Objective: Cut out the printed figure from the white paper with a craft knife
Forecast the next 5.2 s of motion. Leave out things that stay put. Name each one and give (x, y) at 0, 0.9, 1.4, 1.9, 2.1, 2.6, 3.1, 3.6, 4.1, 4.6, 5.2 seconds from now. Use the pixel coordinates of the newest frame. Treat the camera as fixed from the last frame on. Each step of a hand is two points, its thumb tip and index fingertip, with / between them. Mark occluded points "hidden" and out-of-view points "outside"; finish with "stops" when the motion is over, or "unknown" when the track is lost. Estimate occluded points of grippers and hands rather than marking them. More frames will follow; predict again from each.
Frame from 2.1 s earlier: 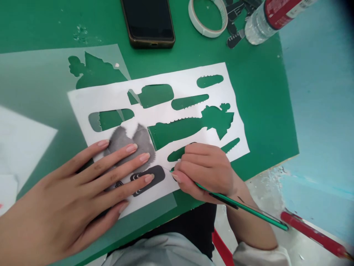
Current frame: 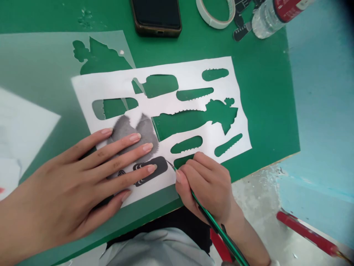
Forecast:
green craft knife: (210, 219) (207, 222) (205, 222) (205, 219) (206, 217) (205, 218) (205, 219) (203, 219) (202, 220) (198, 225) (196, 225)
right hand: (177, 169)/(184, 191) (178, 170)/(182, 192) (176, 171)/(181, 192) (177, 170)/(184, 192) (177, 170)/(184, 192) (176, 169)/(184, 193) (177, 171)/(185, 196) (177, 171)/(183, 196) (177, 172)/(183, 197) (180, 174)/(179, 201) (179, 175)/(177, 200)

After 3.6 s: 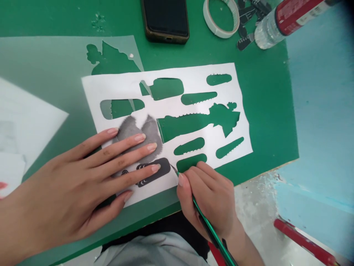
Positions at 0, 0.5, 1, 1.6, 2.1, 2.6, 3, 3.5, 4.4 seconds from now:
green craft knife: (206, 222) (205, 223) (201, 228) (199, 228) (196, 229) (196, 232) (192, 233) (190, 236) (174, 243)
right hand: (180, 173)/(185, 198) (181, 174)/(185, 199) (183, 176)/(182, 203) (182, 176)/(179, 203) (182, 177)/(179, 204) (182, 180)/(178, 201) (180, 180)/(176, 203) (180, 182)/(175, 205) (179, 185)/(166, 206)

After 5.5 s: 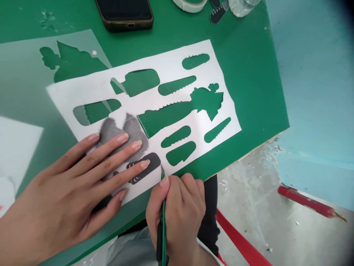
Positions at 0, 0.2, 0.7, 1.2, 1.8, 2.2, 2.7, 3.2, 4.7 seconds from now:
green craft knife: (163, 231) (162, 233) (170, 238) (291, 151) (149, 106) (137, 112) (140, 112) (139, 115) (137, 115)

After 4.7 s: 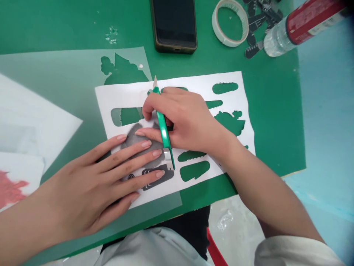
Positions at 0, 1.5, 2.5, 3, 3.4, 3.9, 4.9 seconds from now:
green craft knife: (163, 126) (164, 127) (158, 125) (149, 127) (148, 129) (152, 128) (212, 212)
left hand: (141, 197)/(164, 173) (140, 196)/(164, 174) (131, 187)/(165, 179) (125, 183)/(160, 176) (128, 190)/(152, 171) (133, 190)/(158, 172) (134, 190)/(165, 179)
right hand: (136, 129)/(149, 120) (135, 130)/(150, 121) (135, 130)/(146, 119) (134, 130)/(139, 119) (135, 130)/(138, 120) (136, 129)/(142, 119) (184, 200)/(179, 200)

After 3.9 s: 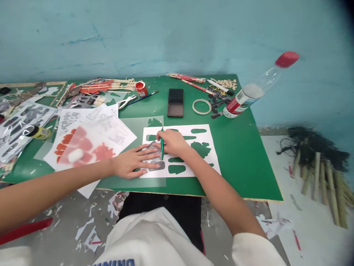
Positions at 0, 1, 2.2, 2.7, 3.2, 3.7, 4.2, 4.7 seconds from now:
green craft knife: (162, 145) (178, 185) (177, 189) stops
left hand: (146, 173)/(159, 166) (147, 170)/(161, 166) (145, 170)/(152, 163) unknown
right hand: (155, 143)/(158, 140) (167, 179)/(164, 176) (168, 179)/(163, 175) (169, 178)/(161, 175) (169, 178)/(163, 175) (169, 178)/(162, 176) (168, 178)/(165, 175) (168, 179)/(166, 174)

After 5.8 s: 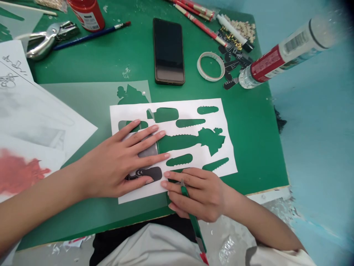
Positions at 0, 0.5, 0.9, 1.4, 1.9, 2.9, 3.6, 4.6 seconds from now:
green craft knife: (192, 216) (192, 216) (192, 214) (192, 215) (192, 215) (191, 217) (245, 261) (193, 232)
left hand: (150, 178)/(171, 156) (150, 179)/(170, 156) (152, 179)/(168, 145) (155, 178)/(165, 141) (155, 178)/(165, 141) (151, 175)/(166, 161) stops
right hand: (167, 206)/(171, 195) (168, 205)/(171, 196) (169, 204)/(169, 195) (170, 203)/(169, 195) (170, 201)/(169, 194) (170, 200)/(166, 196) (199, 230)/(175, 201) (160, 222)/(162, 198)

